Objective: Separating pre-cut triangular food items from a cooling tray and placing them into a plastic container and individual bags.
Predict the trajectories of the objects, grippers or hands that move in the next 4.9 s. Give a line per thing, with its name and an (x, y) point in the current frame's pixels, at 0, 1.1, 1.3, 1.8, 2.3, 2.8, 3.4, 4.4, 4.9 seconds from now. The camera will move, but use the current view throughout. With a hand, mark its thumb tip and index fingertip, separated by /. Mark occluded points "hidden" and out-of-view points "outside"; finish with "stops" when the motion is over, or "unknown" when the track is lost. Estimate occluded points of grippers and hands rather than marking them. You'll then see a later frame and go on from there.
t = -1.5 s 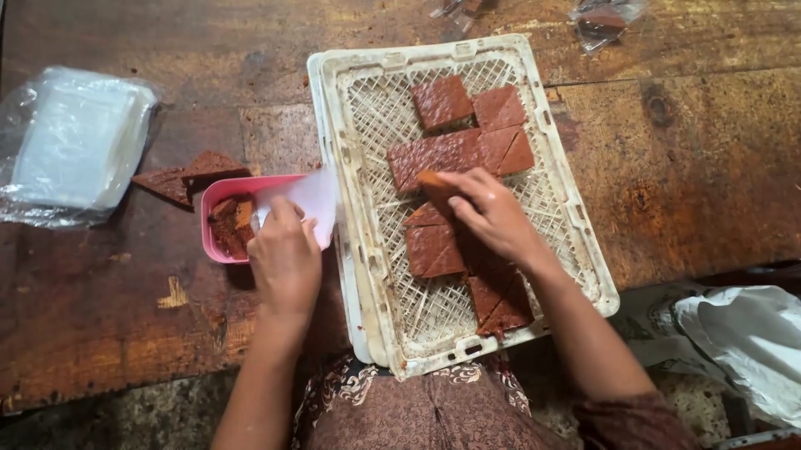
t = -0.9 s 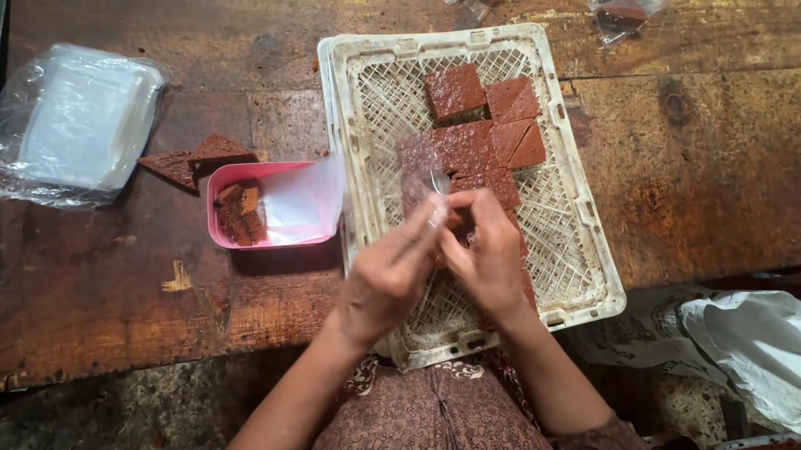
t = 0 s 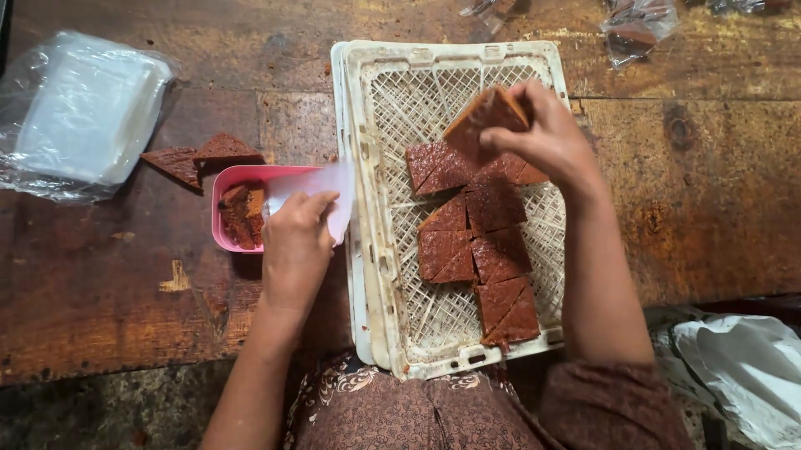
triangular brown cake slice: (482, 119) (508, 161) hidden hidden hidden hidden hidden hidden hidden
triangular brown cake slice: (491, 135) (466, 180) (466, 180) (460, 227) (466, 255) (474, 240) hidden hidden hidden
triangular brown cake slice: (519, 110) (519, 110) (519, 110) (519, 110) (519, 110) (519, 110) (522, 117) (498, 244) hidden
triangular brown cake slice: (481, 153) (481, 153) (481, 153) (481, 153) (481, 153) (481, 153) (481, 153) (481, 153) (481, 195)
small clear plastic bag: (323, 206) (501, 163) hidden hidden hidden hidden hidden hidden hidden
small clear plastic bag: hidden hidden hidden (361, 183) (406, 188) (481, 246) hidden hidden hidden
small clear plastic bag: hidden hidden hidden hidden hidden hidden (340, 198) (468, 204) hidden
left hand: (332, 211)/(334, 201) (422, 238)/(461, 207) (351, 211)/(342, 169) (366, 217)/(387, 205) (393, 229)/(419, 197) (469, 272)/(498, 244) (357, 211)/(339, 205) (472, 259)/(500, 225) (346, 203)/(333, 163)
right hand: (483, 144)/(498, 118) (551, 116)/(644, 70) (516, 132)/(527, 139) (479, 251)/(488, 217) (482, 269)/(492, 250) (489, 214)/(490, 186) (518, 117)/(545, 116) (470, 238)/(494, 215) (479, 178)/(463, 128)

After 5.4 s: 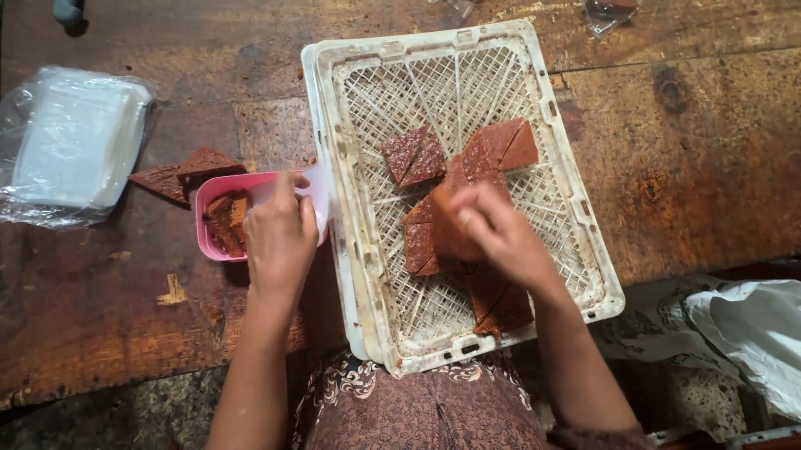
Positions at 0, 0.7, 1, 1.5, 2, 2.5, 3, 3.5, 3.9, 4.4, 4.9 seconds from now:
triangular brown cake slice: (455, 189) (455, 189) (455, 189) (455, 189) (455, 189) (436, 212) (430, 194) hidden hidden hidden hidden
triangular brown cake slice: (453, 219) (436, 239) (438, 238) (429, 247) hidden hidden hidden hidden hidden hidden hidden
triangular brown cake slice: (400, 150) (400, 150) (400, 150) (400, 150) (400, 150) (400, 150) (400, 150) (418, 162) (437, 174) (396, 216) hidden
small clear plastic bag: hidden hidden (306, 195) (410, 235) hidden hidden hidden hidden hidden hidden hidden
small clear plastic bag: hidden hidden hidden hidden hidden (312, 186) (436, 206) hidden hidden hidden hidden
small clear plastic bag: hidden hidden hidden hidden hidden hidden hidden hidden (309, 178) (338, 168) (530, 33)
left hand: (304, 204)/(302, 191) (297, 197)/(295, 206) (310, 201)/(293, 196) (385, 252)/(410, 198) (331, 205)/(317, 166) (332, 219)/(338, 198) (451, 262)/(476, 248) (316, 214)/(309, 203) (312, 220)/(324, 192) (348, 227)/(365, 166) (327, 215)/(340, 190)
right hand: (464, 211)/(453, 202) (465, 247)/(453, 220) (445, 259)/(443, 224) (431, 272)/(428, 233) (522, 126)/(545, 97) (442, 252)/(440, 211) (439, 220)/(448, 187) (421, 163)/(360, 154) (462, 179)/(457, 140) (422, 237)/(420, 219) (497, 70)/(523, 41)

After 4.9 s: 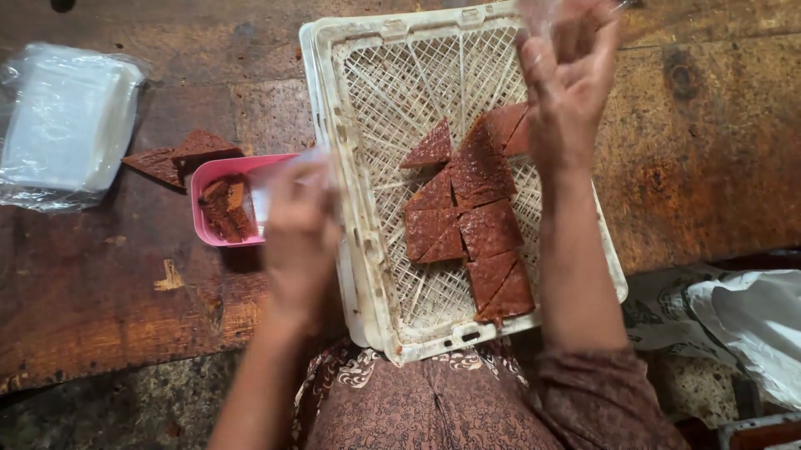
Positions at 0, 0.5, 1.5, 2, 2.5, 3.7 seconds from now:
triangular brown cake slice: (478, 150) (478, 150) (478, 150) (504, 171) (509, 186) (553, 190)
triangular brown cake slice: (431, 148) (450, 140) hidden hidden hidden hidden
small clear plastic bag: hidden hidden hidden hidden (305, 178) (358, 203)
left hand: (328, 205)/(342, 179) (321, 195)/(311, 186) (323, 198)/(310, 158) (323, 202)/(318, 179) (310, 185)/(288, 185) (368, 190)/(361, 179)
right hand: (508, 55)/(536, 24) (429, 166)/(441, 134) (494, 143)/(473, 96) (481, 186)/(505, 150) (498, 198)/(508, 178) (521, 193)/(555, 147)

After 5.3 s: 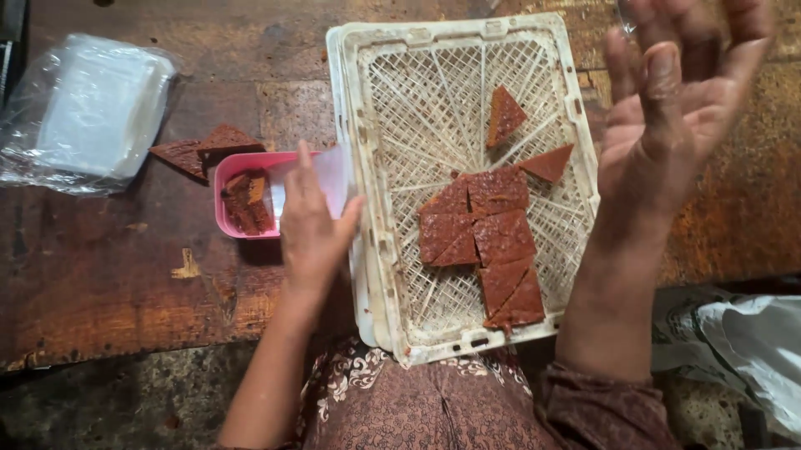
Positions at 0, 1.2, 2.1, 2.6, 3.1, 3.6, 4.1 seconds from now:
stack of clear plastic bags: (319, 181) (348, 134) (321, 180) (302, 192) (321, 181) stops
triangular brown cake slice: (504, 116) (504, 116) (504, 116) (504, 116) (504, 116) (514, 150) (462, 229)
small clear plastic bag: hidden hidden hidden hidden hidden (316, 176) (435, 197)
left hand: (367, 195)/(303, 137) (350, 206)/(382, 195) (288, 212)/(304, 195) (305, 203)/(312, 179) (342, 193)/(326, 164) (308, 197)/(326, 193) (442, 228)/(459, 193)
right hand: (633, 50)/(735, 10) (430, 145)/(363, 196) (364, 171)/(360, 150) (342, 193)/(360, 182) (540, 110)/(508, 94) (480, 181)/(505, 161) (448, 233)/(455, 202)

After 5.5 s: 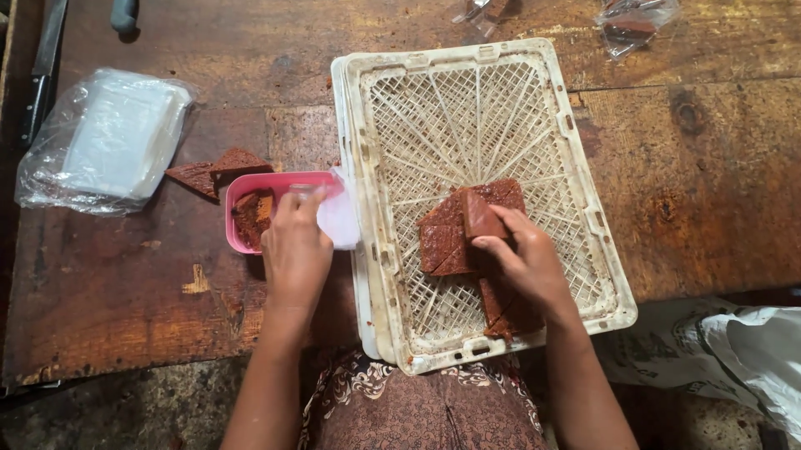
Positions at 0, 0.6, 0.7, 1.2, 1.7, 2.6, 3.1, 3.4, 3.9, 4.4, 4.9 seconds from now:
triangular brown cake slice: (481, 217) (453, 206) (550, 95) hidden hidden hidden hidden hidden hidden hidden hidden
triangular brown cake slice: (444, 212) (444, 212) (444, 212) (443, 208) (458, 229) hidden hidden hidden hidden hidden hidden
triangular brown cake slice: (437, 243) (437, 243) (437, 243) (437, 243) (437, 243) (437, 243) (486, 223) (446, 244) (467, 203) hidden hidden
triangular brown cake slice: (456, 261) (456, 261) (456, 261) (456, 261) (456, 261) (456, 261) (456, 261) (455, 257) (455, 249) (455, 240) (447, 222)
small clear plastic bag: (323, 191) (466, 216) (574, 85) hidden hidden hidden hidden hidden hidden hidden hidden
small clear plastic bag: hidden hidden hidden hidden hidden hidden (355, 201) (364, 192) (463, 210) hidden hidden
small clear plastic bag: hidden hidden hidden hidden hidden hidden hidden hidden hidden (341, 195) (410, 199)
left hand: (317, 220)/(329, 186) (464, 247)/(506, 229) (365, 200)/(378, 209) (360, 212)/(338, 215) (341, 211)/(345, 205) (363, 211)/(344, 163) (327, 214)/(338, 203) (367, 228)/(377, 173) (391, 238)/(433, 213) (358, 212)/(337, 210) (426, 243)/(453, 207)
right hand: (471, 250)/(475, 212) (500, 191)/(502, 147) (607, 64)/(720, 37) (457, 228)/(463, 202) (479, 268)/(462, 214) (491, 217)/(431, 178) (510, 244)/(514, 174) (463, 267)/(456, 223) (527, 127)/(635, 72) (440, 253)/(451, 238) (432, 229)/(445, 201)

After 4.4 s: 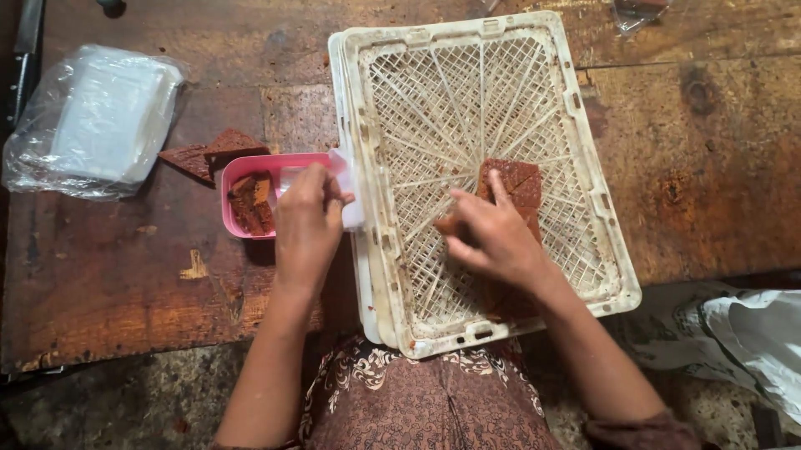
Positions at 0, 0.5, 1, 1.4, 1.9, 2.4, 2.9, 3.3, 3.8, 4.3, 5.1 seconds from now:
triangular brown cake slice: (456, 226) (447, 208) hidden hidden hidden hidden hidden hidden hidden hidden hidden
triangular brown cake slice: (506, 175) (506, 175) (492, 178) (529, 148) (459, 176) hidden hidden hidden hidden hidden hidden
triangular brown cake slice: (527, 194) (527, 194) (527, 194) (527, 194) (527, 194) (518, 195) (460, 219) (513, 154) hidden hidden hidden
triangular brown cake slice: (500, 226) (500, 226) (500, 226) (500, 226) (500, 226) (500, 226) (500, 226) (500, 226) (492, 239) (448, 218) hidden
triangular brown cake slice: (526, 237) (526, 237) (526, 237) (526, 237) (526, 237) (526, 237) (526, 237) (526, 237) (526, 237) (526, 237) (510, 243)
small clear plastic bag: (338, 181) (410, 184) hidden hidden hidden hidden hidden hidden hidden hidden hidden
small clear plastic bag: hidden hidden hidden (326, 176) (465, 188) hidden hidden hidden hidden hidden hidden
small clear plastic bag: hidden hidden hidden hidden hidden (342, 170) (372, 152) (506, 165) hidden hidden hidden
small clear plastic bag: hidden hidden hidden hidden hidden hidden hidden hidden (352, 182) (380, 153) hidden
left hand: (356, 199)/(334, 197) (426, 230)/(454, 192) (346, 209)/(348, 174) (342, 213)/(351, 180) (473, 255)/(507, 230) (350, 199)/(345, 191) (384, 209)/(407, 161) (421, 216)/(449, 185) (353, 199)/(330, 196) (388, 221)/(417, 160) (349, 198)/(342, 193)
right hand: (441, 239)/(451, 224) (432, 215)/(446, 186) (519, 195)/(453, 160) (544, 173)/(559, 116) (475, 181)/(486, 152) (528, 215)/(528, 184) (448, 257)/(431, 213) (541, 93)/(589, 117) (498, 223)/(499, 220) (461, 241)/(460, 194) (537, 262)/(537, 233)

